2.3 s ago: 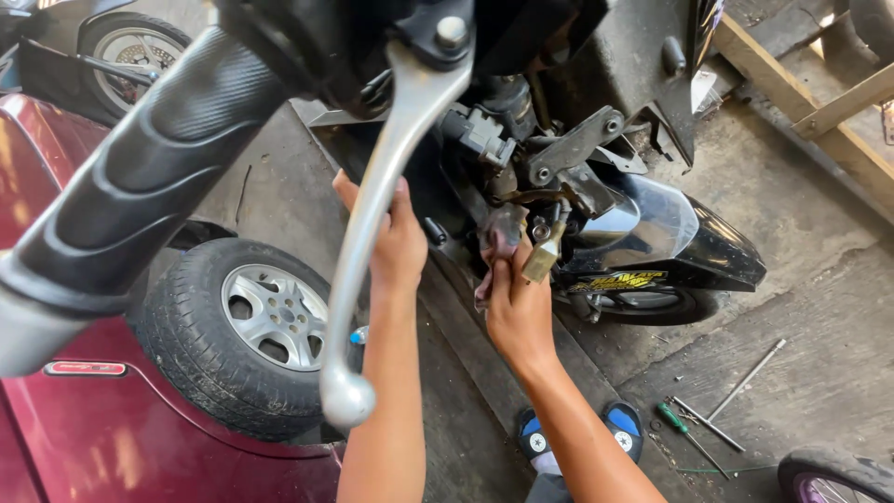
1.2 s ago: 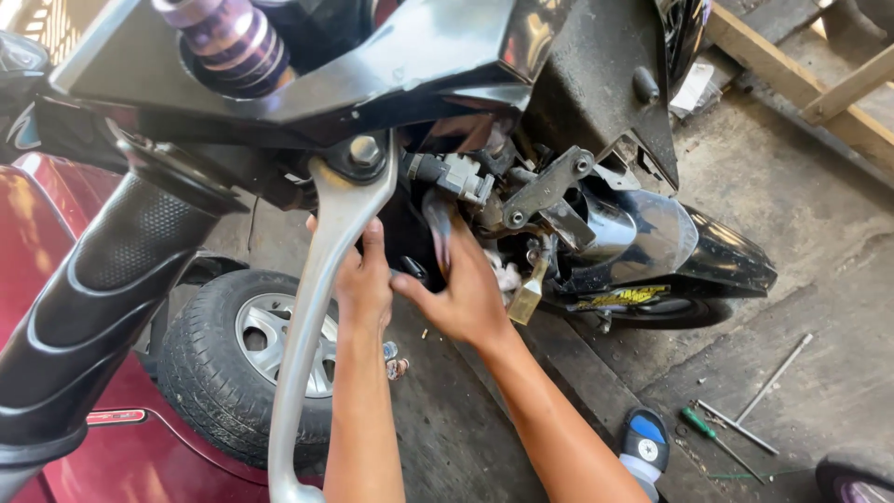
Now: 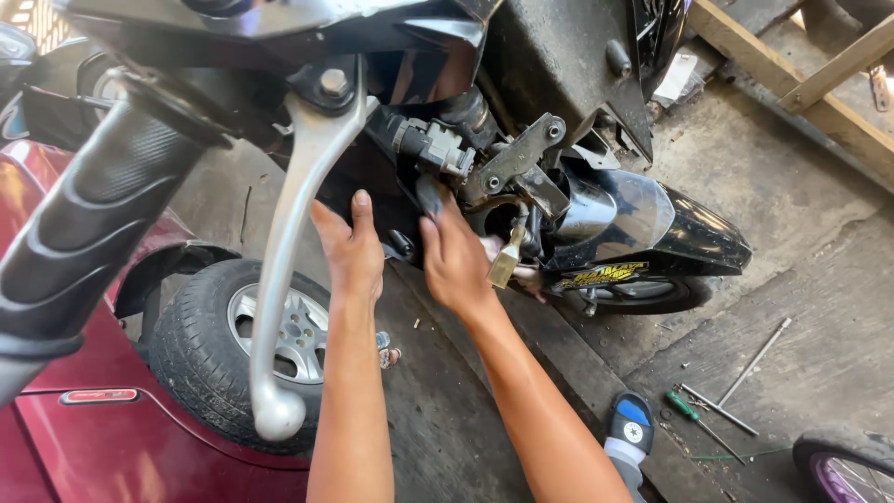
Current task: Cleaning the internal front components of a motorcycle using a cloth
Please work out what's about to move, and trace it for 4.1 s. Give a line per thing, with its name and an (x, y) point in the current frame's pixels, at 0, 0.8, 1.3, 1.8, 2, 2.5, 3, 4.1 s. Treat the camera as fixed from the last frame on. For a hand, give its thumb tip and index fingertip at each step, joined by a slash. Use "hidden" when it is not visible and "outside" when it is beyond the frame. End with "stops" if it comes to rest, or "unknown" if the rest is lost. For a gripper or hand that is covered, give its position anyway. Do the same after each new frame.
pink patterned cloth: (482, 246) (463, 287) (498, 317) (540, 326) (536, 295) (544, 292) (614, 171) (395, 151)
left hand: (361, 196)/(303, 183) (362, 197)/(315, 191) (367, 196)/(315, 192) (371, 198)/(324, 190) (356, 188)/(303, 192) (379, 205)/(316, 200) (359, 226)/(313, 212) (359, 144)/(324, 126)
right hand: (426, 222)/(422, 207) (431, 291)/(419, 267) (439, 299)/(412, 279) (488, 312)/(471, 292) (485, 305)/(465, 288) (568, 322)/(537, 300) (630, 198)/(596, 173) (421, 157)/(416, 154)

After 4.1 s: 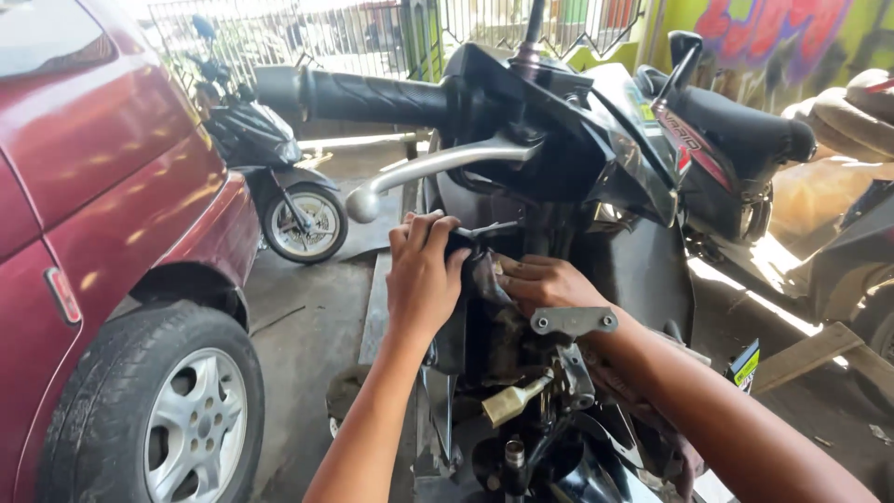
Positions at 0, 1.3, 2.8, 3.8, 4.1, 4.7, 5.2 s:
pink patterned cloth: (489, 279) (615, 392) (634, 415) (637, 419) (629, 403) (631, 401) (606, 377)
left hand: (466, 261)/(456, 231) (507, 278)/(504, 246) (506, 257)/(513, 255) (503, 262)/(506, 266) (506, 258)/(509, 262) stops
right hand: (505, 296)/(501, 294) (598, 305)/(598, 284) (641, 332)/(636, 314) (568, 312)/(626, 265) (582, 317)/(630, 264) (613, 272)/(618, 265) (596, 267)/(601, 269)

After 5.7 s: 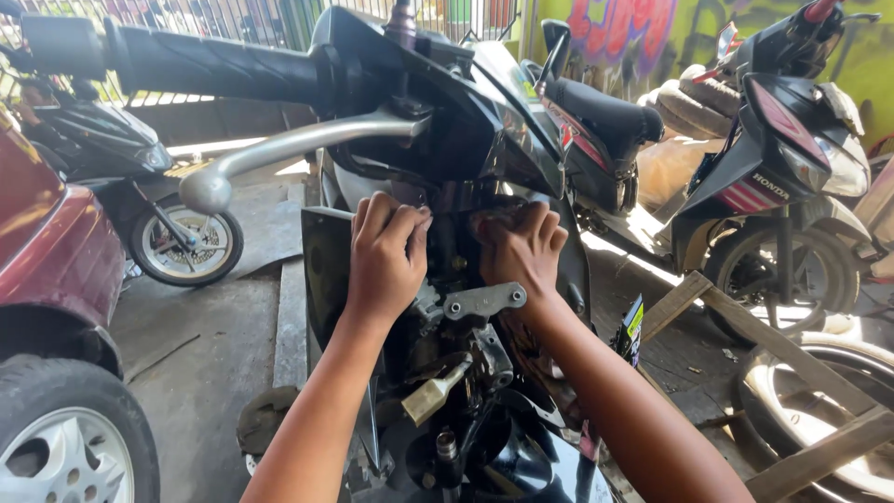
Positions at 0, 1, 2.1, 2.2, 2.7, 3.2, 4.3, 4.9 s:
pink patterned cloth: (514, 314) (524, 327) (557, 323) (556, 328) (550, 328) (569, 436) (561, 347) (565, 325)
right hand: (485, 249)/(491, 232) (497, 241)/(507, 241) (538, 227)/(554, 200) (542, 235)/(556, 210) (539, 264)/(551, 241) (588, 439)/(574, 417) (561, 292)/(559, 268) (549, 251)/(558, 227)

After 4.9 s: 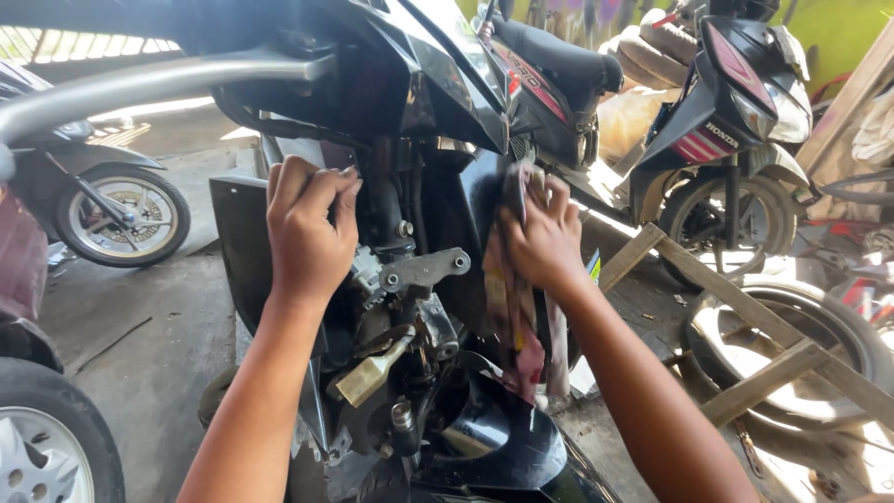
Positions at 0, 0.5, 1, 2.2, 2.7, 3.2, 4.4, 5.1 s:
pink patterned cloth: (520, 291) (509, 304) (505, 288) (524, 341) (527, 387) (521, 350) (529, 353) (531, 399)
left hand: (358, 173)/(354, 179) (359, 170)/(356, 177) (356, 172)/(354, 180) (346, 176)/(343, 179) (344, 180)/(344, 180) (335, 206)/(324, 174) (527, 418)/(511, 385) (473, 412)/(474, 399)
right hand: (500, 214)/(511, 189) (513, 242)/(522, 228) (501, 217)/(509, 207) (532, 312)/(537, 294) (562, 383)/(551, 382) (526, 349)/(532, 329) (533, 359)/(513, 331) (561, 415)/(559, 391)

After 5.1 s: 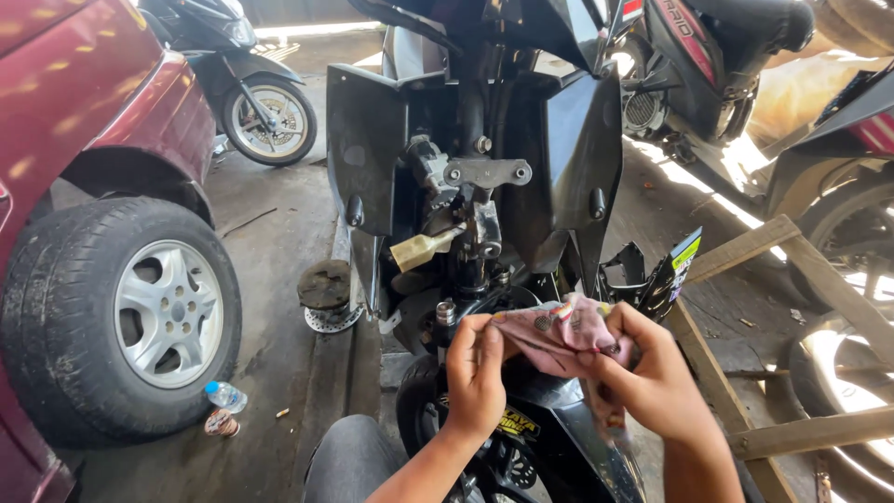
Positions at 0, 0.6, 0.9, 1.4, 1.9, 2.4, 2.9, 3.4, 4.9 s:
pink patterned cloth: (562, 340) (552, 267) (547, 228) (557, 272) (564, 291) (555, 268) (538, 291) (556, 299) (528, 341)
left hand: (502, 335)/(507, 325) (578, 245)/(541, 203) (574, 144)/(539, 111) (569, 191)/(539, 149) (546, 175)/(529, 157) (562, 143)/(539, 116) (572, 221)/(524, 200) (544, 213)/(520, 196) (507, 305)/(508, 278)
right hand: (588, 362)/(592, 340) (615, 170)/(627, 157) (607, 184)/(599, 179) (613, 194)/(607, 186) (612, 190)/(607, 181) (613, 186)/(609, 177) (607, 189)/(603, 179) (607, 188)/(601, 179) (595, 338)/(620, 325)

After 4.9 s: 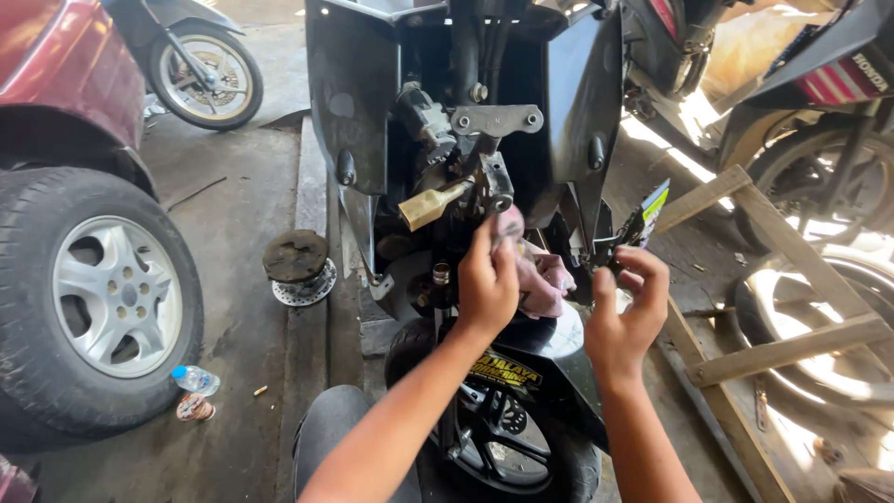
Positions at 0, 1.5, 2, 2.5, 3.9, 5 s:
pink patterned cloth: (534, 272) (547, 246) (545, 275) (536, 276) (545, 293) (552, 277)
left hand: (512, 239)/(511, 214) (561, 236)/(563, 190) (542, 235)/(518, 202) (515, 163)/(507, 161) (528, 259)/(545, 255) (520, 217)/(543, 217)
right hand: (600, 261)/(621, 248) (593, 222)/(583, 211) (590, 225)/(581, 214) (589, 226)/(579, 217) (587, 270)/(593, 244) (554, 321)/(557, 324)

